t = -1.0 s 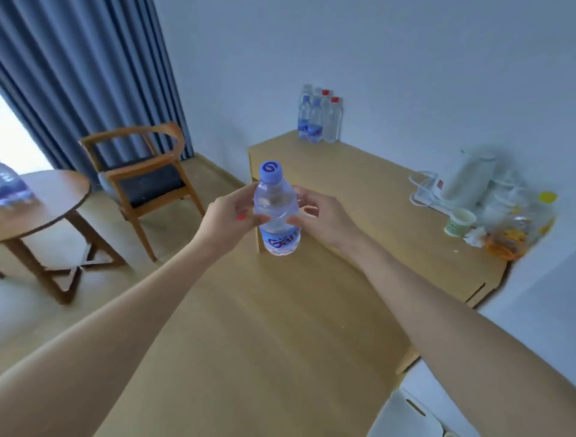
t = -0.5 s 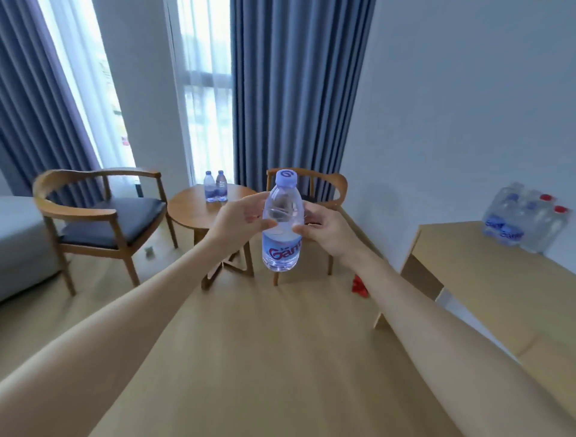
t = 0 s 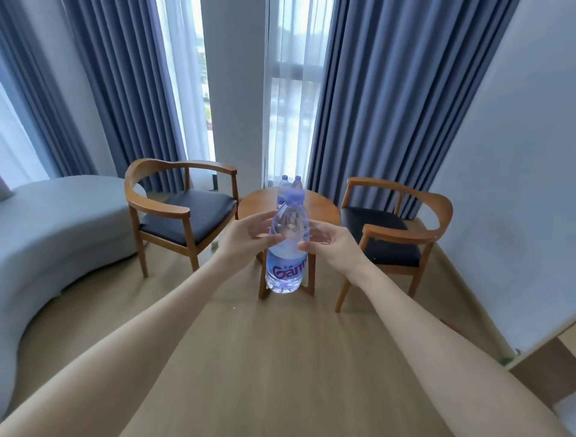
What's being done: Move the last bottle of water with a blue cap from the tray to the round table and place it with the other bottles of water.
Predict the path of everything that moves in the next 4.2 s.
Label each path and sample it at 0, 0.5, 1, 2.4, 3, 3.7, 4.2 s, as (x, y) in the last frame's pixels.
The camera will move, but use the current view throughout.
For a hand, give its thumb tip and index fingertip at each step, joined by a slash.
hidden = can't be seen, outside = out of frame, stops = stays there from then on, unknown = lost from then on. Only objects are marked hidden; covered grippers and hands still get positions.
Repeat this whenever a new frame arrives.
clear water bottle with blue cap: (288, 243) (299, 200) (288, 181) (290, 200) (290, 205) (291, 204) (292, 201)
left hand: (282, 237)/(277, 210) (295, 198)/(293, 183) (286, 180)/(284, 171) (288, 202)/(287, 193) (284, 217)/(282, 206) (288, 213)/(284, 207) (287, 212)/(284, 206)
right hand: (296, 243)/(293, 221) (304, 201)/(301, 189) (292, 181)/(292, 173) (292, 204)/(293, 195) (292, 218)/(295, 208) (291, 215)/(295, 210) (291, 213)/(296, 206)

